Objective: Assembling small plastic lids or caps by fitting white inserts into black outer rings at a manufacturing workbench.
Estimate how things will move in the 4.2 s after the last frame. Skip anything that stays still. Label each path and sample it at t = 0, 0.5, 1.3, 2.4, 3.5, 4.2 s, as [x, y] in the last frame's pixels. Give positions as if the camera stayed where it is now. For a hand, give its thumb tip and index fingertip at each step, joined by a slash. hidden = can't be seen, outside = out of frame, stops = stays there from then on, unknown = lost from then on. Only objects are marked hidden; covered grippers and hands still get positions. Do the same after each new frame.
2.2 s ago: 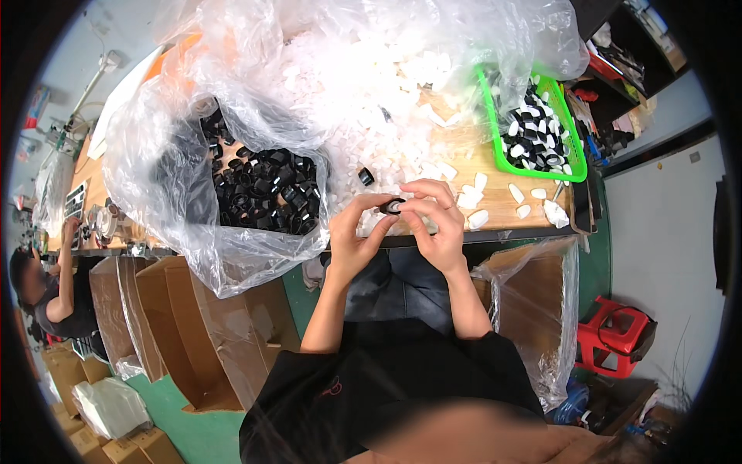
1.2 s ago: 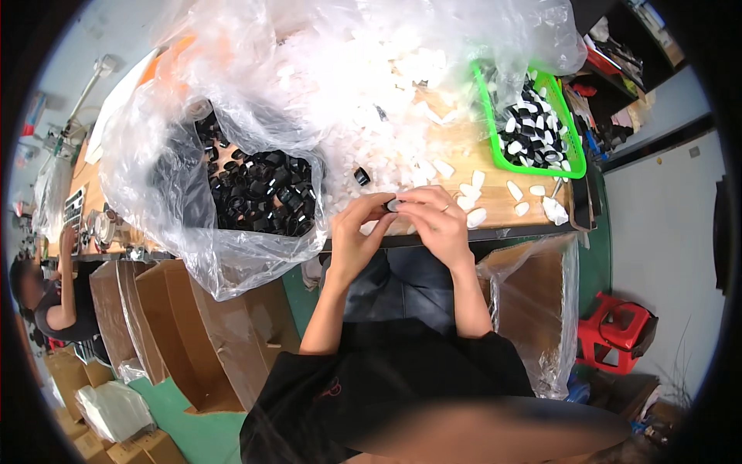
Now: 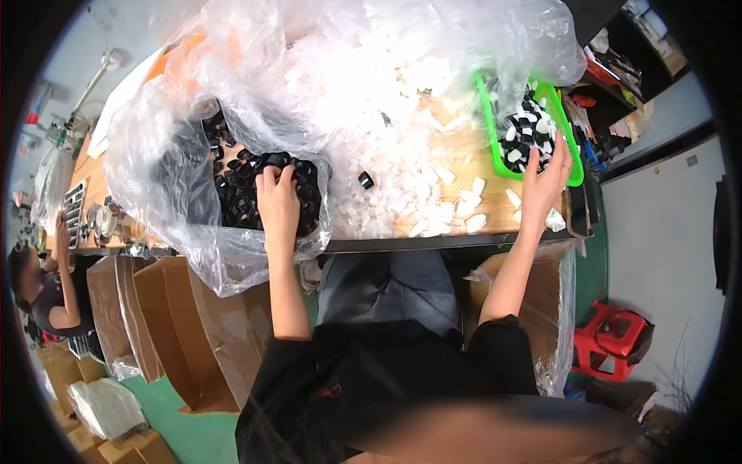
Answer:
black oval ring: hidden [305, 182] [381, 202] [394, 209] [387, 209] [408, 201]
white plastic insert: hidden [428, 171] [395, 204] [377, 208] [372, 210] [394, 207]
black oval ring: hidden [325, 178] [355, 181] stops
left hand: [290, 182]/[290, 167] [306, 186]/[298, 172] [376, 212]/[375, 192] [382, 213]/[384, 207] [378, 215]/[375, 207] [384, 206]/[392, 213]
right hand: [537, 149]/[552, 136] [433, 176]/[432, 166] [392, 208]/[395, 198] [392, 224]/[404, 210] [391, 225]/[395, 212] [412, 209]/[407, 203]

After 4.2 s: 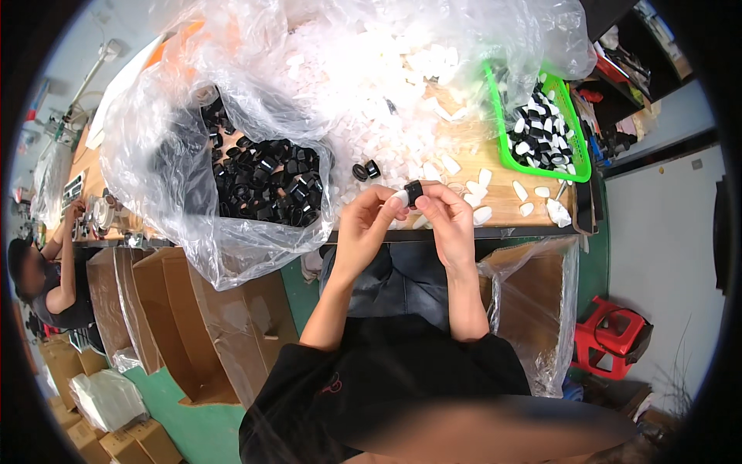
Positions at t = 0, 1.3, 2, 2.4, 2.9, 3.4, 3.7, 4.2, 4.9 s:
black oval ring: [414, 193] [386, 203] [392, 205] [379, 201] [379, 196] [387, 194] [388, 202] hidden hidden
white plastic insert: [400, 198] [386, 203] [392, 205] [379, 201] [378, 196] hidden hidden hidden hidden
left hand: [389, 197]/[397, 205] [389, 212]/[387, 192] [398, 215]/[391, 193] [381, 210]/[376, 192] [382, 208]/[374, 186] [382, 203]/[381, 185] [383, 203]/[385, 192] [285, 183]/[287, 168] [367, 197]/[368, 181]
right hand: [418, 201]/[413, 195] [420, 159]/[416, 155] [405, 212]/[404, 204] [451, 166]/[450, 160] [408, 175]/[406, 169] [389, 202]/[389, 185] [388, 205]/[390, 195] [529, 146]/[538, 134] [417, 193]/[421, 177]

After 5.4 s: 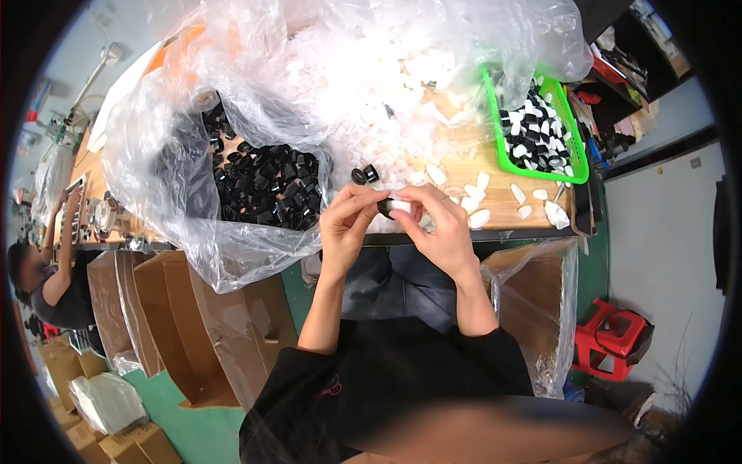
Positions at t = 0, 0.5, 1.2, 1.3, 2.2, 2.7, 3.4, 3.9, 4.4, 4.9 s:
black oval ring: [386, 206] [393, 206] [400, 202] [400, 202] [403, 205] [396, 222] [382, 201] [389, 204] [393, 207] [364, 197]
white plastic insert: [399, 206] [380, 202] [384, 204] [384, 204] [385, 210] [383, 223] [382, 201] [390, 204] [393, 207] [364, 197]
left hand: [377, 207]/[385, 193] [374, 199]/[371, 185] [384, 208]/[382, 209] [383, 208]/[381, 209] [384, 209]/[380, 217] [393, 223]/[397, 211] [377, 210]/[380, 193] [387, 213]/[388, 194] [390, 215]/[389, 196] [366, 205]/[363, 188]
right hand: [395, 215]/[401, 194] [391, 216]/[410, 201] [399, 214]/[409, 202] [400, 213]/[408, 202] [403, 215]/[406, 206] [401, 225]/[403, 220] [417, 176]/[414, 172] [401, 207]/[404, 197] [403, 215]/[401, 210] [407, 172]/[404, 165]

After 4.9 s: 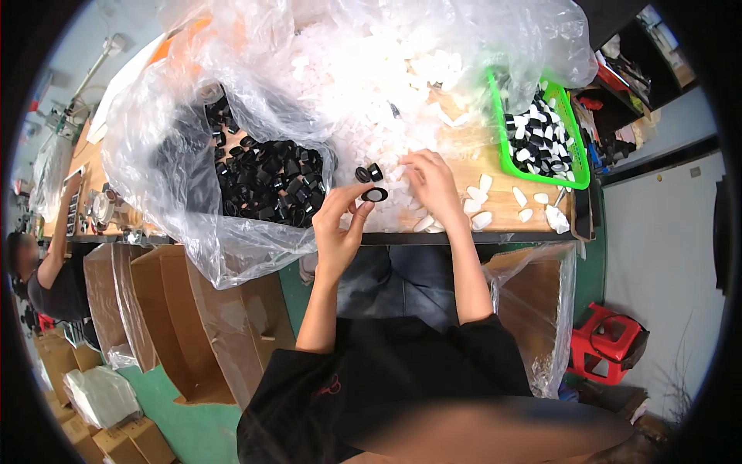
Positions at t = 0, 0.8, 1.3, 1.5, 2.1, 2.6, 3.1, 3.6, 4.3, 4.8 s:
black oval ring: [374, 195] [370, 189] [377, 188] [374, 185] [398, 197] [447, 183] hidden hidden hidden hidden
black oval ring: hidden hidden hidden hidden hidden hidden hidden [315, 180] [389, 189] [401, 196]
white plastic insert: hidden hidden hidden hidden hidden hidden hidden hidden [445, 178] [411, 200]
left hand: [376, 204]/[374, 187] [365, 198]/[367, 182] [375, 196]/[373, 180] [372, 194]/[371, 177] [391, 198]/[394, 186] [367, 188]/[374, 182] [308, 181]/[303, 178] [305, 180]/[311, 169] [381, 197]/[383, 180] [395, 202]/[399, 185]
right hand: [417, 172]/[414, 166] [395, 158]/[380, 145] [369, 136]/[369, 135] [371, 140]/[373, 136] [394, 204]/[396, 186] [453, 192]/[456, 180] [504, 167]/[507, 155] [466, 165]/[469, 166] [451, 181]/[457, 176] [417, 206]/[417, 200]

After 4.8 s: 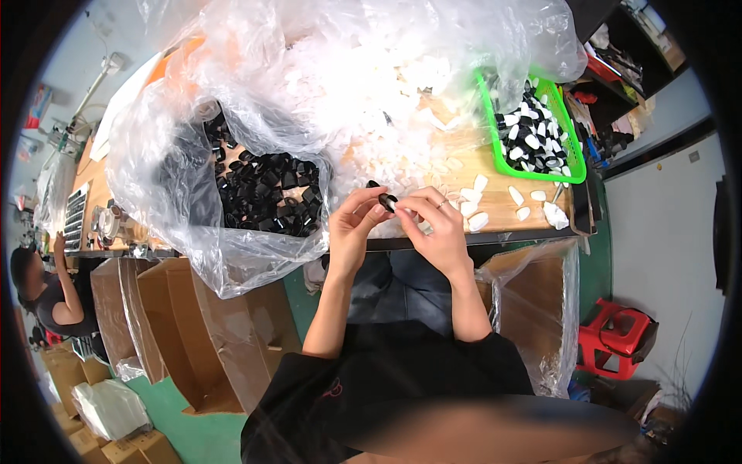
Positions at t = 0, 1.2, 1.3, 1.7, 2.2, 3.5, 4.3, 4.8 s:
white plastic insert: [397, 205] [400, 206] [400, 206] [385, 212] [385, 212] [381, 205] [391, 209] [387, 204]
left hand: [383, 209]/[385, 192] [381, 212]/[381, 211] [380, 213]/[380, 213] [372, 211]/[373, 216] [388, 215]/[388, 215] [382, 214]/[380, 197] [392, 220]/[390, 200] [385, 213]/[384, 194]
right hand: [403, 211]/[402, 204] [394, 222]/[407, 206] [395, 222]/[407, 205] [404, 222]/[409, 208] [405, 219]/[406, 207] [411, 175]/[409, 164] [405, 215]/[402, 210] [459, 163]/[459, 159]

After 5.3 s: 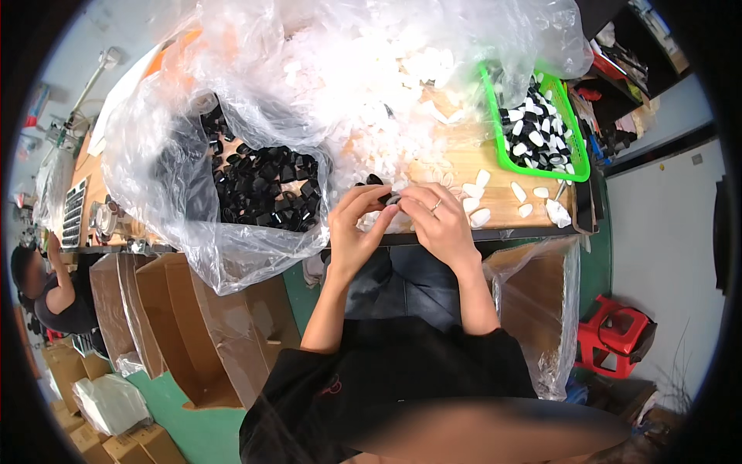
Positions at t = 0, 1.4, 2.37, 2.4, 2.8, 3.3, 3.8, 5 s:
black oval ring: hidden hidden [380, 194] [381, 195] [383, 203] [391, 207] [396, 210] [412, 200]
white plastic insert: hidden hidden [398, 194] [396, 194] [390, 201] [395, 209] stops
left hand: [391, 207]/[390, 190] [291, 185]/[289, 177] [380, 205]/[381, 184] [381, 205]/[382, 185] [381, 209]/[385, 186] [377, 205]/[375, 186] [384, 217]/[381, 212] [390, 212]/[400, 206]
right hand: [409, 210]/[405, 202] [467, 159]/[467, 147] [402, 196]/[412, 189] [401, 196]/[411, 190] [393, 204]/[402, 200] [383, 219]/[403, 199] [391, 223]/[406, 206] [415, 210]/[417, 199]

